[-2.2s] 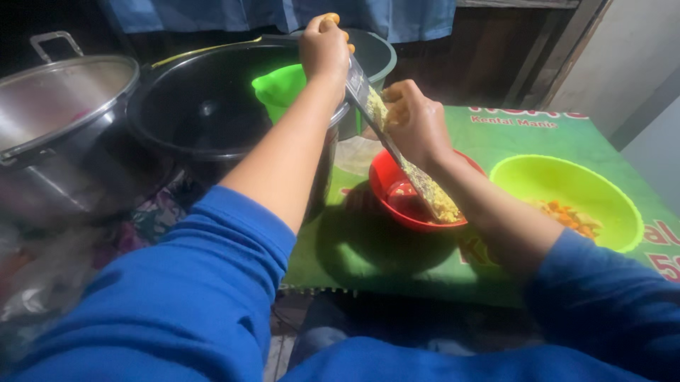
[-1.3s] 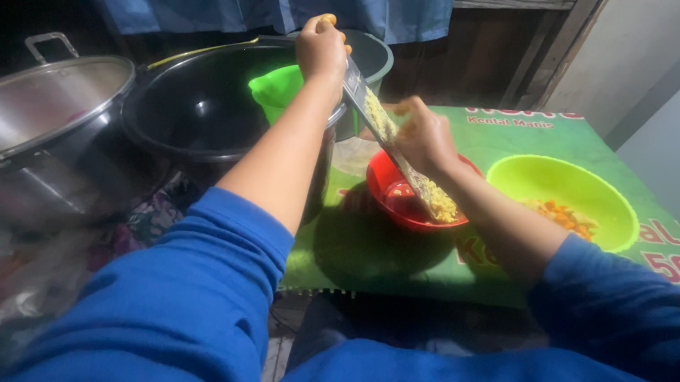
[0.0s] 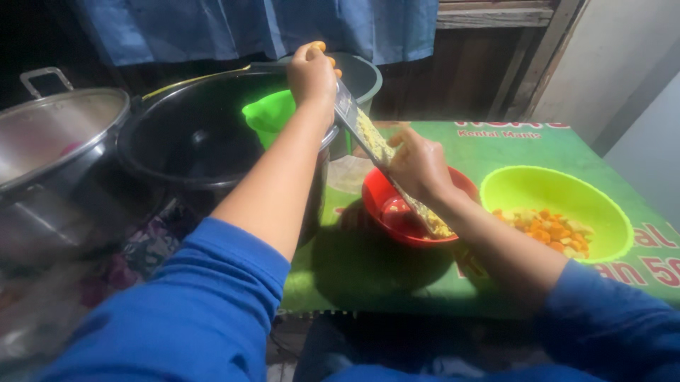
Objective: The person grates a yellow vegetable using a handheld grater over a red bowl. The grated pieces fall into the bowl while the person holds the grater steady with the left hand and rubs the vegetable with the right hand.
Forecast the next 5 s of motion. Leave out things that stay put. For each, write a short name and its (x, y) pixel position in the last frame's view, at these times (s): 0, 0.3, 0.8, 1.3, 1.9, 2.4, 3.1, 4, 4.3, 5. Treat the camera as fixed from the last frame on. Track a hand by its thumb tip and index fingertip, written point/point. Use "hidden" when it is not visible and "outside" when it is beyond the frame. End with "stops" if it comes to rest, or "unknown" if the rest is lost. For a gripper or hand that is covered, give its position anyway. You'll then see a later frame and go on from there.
flat metal grater: (381, 158) (383, 155) (377, 151) (371, 140) (384, 154) stops
small yellow vegetable stub: (390, 154) (404, 165) (384, 153) hidden hidden hidden hidden hidden hidden hidden
right hand: (388, 163)/(395, 146) (399, 162)/(403, 148) (386, 156)/(388, 138) (382, 140)/(384, 120) (414, 186)/(408, 176) (365, 245)/(353, 237) (385, 204)/(374, 200) (427, 185)/(416, 171) (368, 237)/(357, 235) (365, 233)/(358, 224)

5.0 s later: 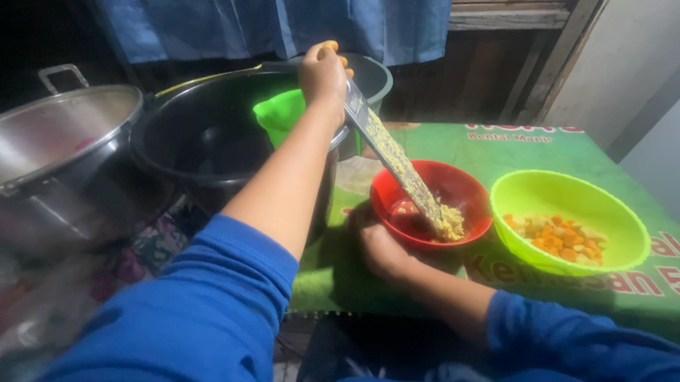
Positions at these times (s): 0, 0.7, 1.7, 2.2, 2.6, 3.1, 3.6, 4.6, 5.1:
yellow-brown vegetable chunk: hidden hidden (447, 175) (414, 170) (422, 184) (414, 151) (428, 178) (396, 147) (395, 145)
right hand: (368, 233)/(362, 224) (499, 202)/(494, 188) (451, 168)/(451, 160) (411, 168)/(417, 159) (421, 180)/(425, 173) (407, 151)/(411, 143) (427, 179)/(426, 171) (398, 155)/(395, 148) (397, 146)/(398, 146)

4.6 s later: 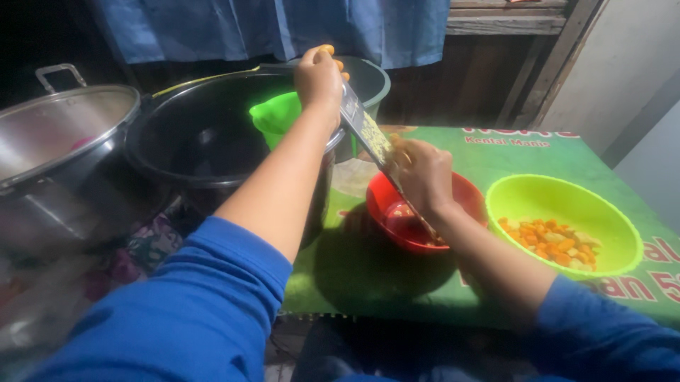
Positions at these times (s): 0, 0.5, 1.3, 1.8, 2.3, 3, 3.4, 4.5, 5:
yellow-brown vegetable chunk: (395, 152) (394, 149) (405, 160) (403, 156) (401, 154) (395, 154) (386, 143) stops
right hand: (397, 160)/(394, 152) (396, 150)/(396, 151) (404, 159)/(402, 158) (400, 156)/(398, 157) (401, 158)/(398, 150) (395, 154)/(398, 154) (387, 150)/(388, 140) (387, 141)/(387, 129) (390, 150)/(390, 136)

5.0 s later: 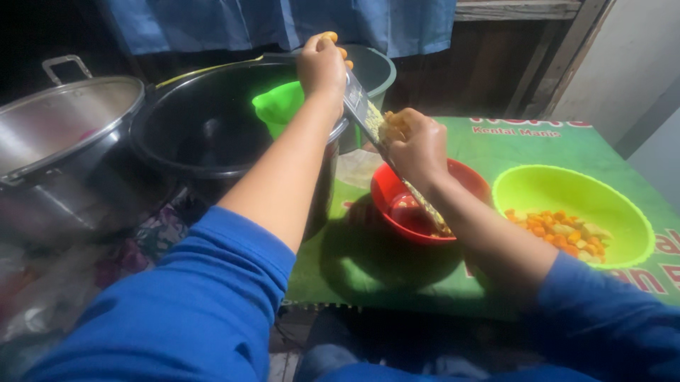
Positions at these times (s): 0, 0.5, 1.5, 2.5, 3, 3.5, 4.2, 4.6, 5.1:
yellow-brown vegetable chunk: (390, 126) (391, 126) (401, 138) (380, 122) (377, 121) (388, 127) (395, 125) (379, 112) (390, 121)
right hand: (395, 139)/(395, 124) (396, 137)/(395, 124) (396, 146)/(398, 136) (381, 128)/(386, 118) (379, 128)/(381, 117) (387, 133)/(388, 125) (393, 133)/(395, 127) (384, 117)/(384, 111) (391, 128)/(392, 123)

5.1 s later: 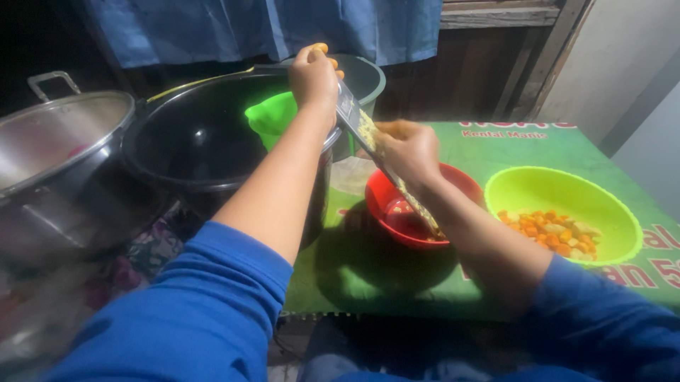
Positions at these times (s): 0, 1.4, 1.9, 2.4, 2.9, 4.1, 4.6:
yellow-brown vegetable chunk: (379, 132) (407, 166) (408, 164) (402, 154) (356, 102) (411, 172) (408, 168)
right hand: (381, 138)/(381, 134) (394, 159)/(403, 161) (400, 162)/(401, 167) (396, 157)/(398, 156) (360, 110)/(355, 101) (407, 170)/(407, 170) (405, 165)/(405, 166)

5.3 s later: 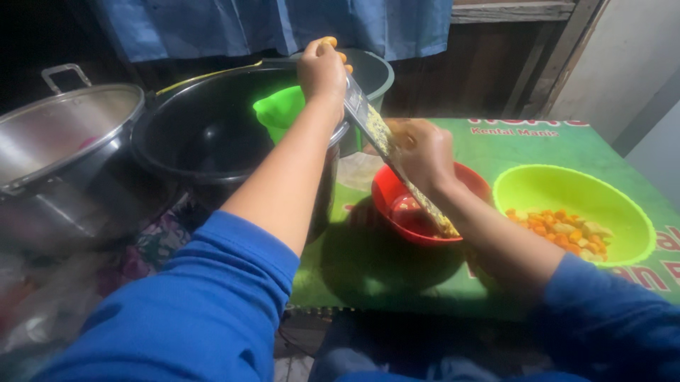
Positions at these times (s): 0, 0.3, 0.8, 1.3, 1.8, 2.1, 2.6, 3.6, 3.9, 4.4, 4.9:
yellow-brown vegetable chunk: (396, 138) (417, 169) (424, 173) (422, 171) (426, 175) (389, 128) (388, 128) (389, 129) (418, 163) stops
right hand: (389, 147)/(395, 135) (416, 162)/(412, 161) (418, 168)/(419, 178) (419, 164)/(417, 171) (420, 175)/(421, 170) (395, 135)/(390, 126) (395, 138)/(388, 124) (402, 144)/(390, 131) (416, 163)/(412, 158) (416, 166)/(413, 163) (418, 164)/(414, 164)

